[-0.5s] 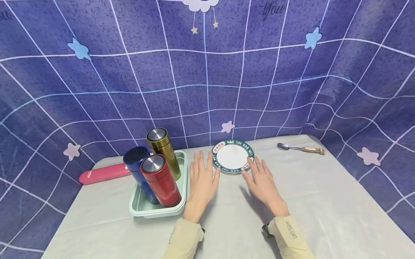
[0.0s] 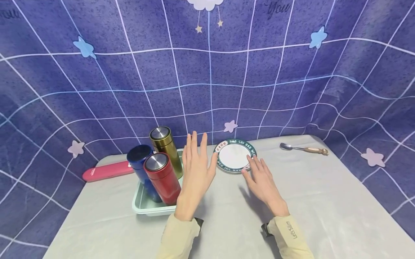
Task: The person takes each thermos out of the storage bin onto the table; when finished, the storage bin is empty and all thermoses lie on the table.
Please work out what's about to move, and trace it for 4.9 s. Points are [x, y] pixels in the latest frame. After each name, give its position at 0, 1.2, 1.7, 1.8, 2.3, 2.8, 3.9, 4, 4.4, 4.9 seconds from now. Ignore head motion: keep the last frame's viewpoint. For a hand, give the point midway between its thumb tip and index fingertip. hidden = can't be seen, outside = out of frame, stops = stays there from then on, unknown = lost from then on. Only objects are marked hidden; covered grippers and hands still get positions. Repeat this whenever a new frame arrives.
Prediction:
left hand: [206, 143] [137, 133] [116, 145] [112, 149] [110, 166] [112, 180] [127, 198] [129, 198] stops

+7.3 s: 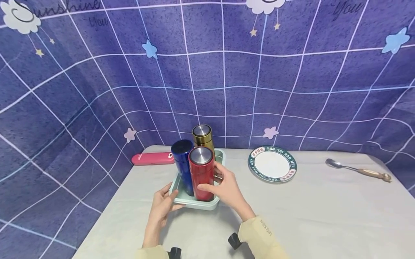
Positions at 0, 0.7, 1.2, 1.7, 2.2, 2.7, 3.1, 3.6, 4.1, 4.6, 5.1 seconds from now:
red thermos: [202, 174] [228, 163] [267, 168] [299, 174] [318, 178] stops
right hand: [198, 172] [223, 161] [262, 167] [294, 171] [313, 172] [314, 173] [317, 175] [319, 198] [288, 198] [253, 176] [224, 170]

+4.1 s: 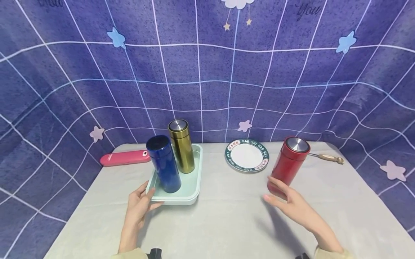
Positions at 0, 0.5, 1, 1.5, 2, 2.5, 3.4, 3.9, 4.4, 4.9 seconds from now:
blue thermos: [165, 164] [165, 164] [165, 164] [165, 164] [165, 164] [164, 161] [182, 150] [228, 145] [247, 154] [249, 159]
right hand: [262, 186] [230, 168] [202, 165] [182, 162] [166, 158] [160, 159] [180, 152] [223, 146] [242, 154] [244, 157]

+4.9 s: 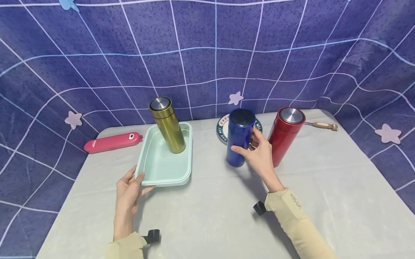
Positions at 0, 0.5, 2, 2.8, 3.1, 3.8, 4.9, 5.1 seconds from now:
right hand: [233, 136] [233, 136] [222, 146] [187, 131] [179, 126] [165, 120] [162, 125] [162, 126]

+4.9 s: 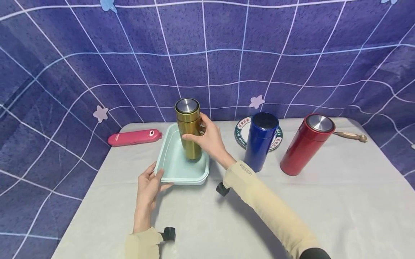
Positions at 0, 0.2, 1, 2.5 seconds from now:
gold thermos: [190, 129] [191, 129] [216, 131] [228, 152]
right hand: [185, 124] [186, 125] [210, 131] [222, 151]

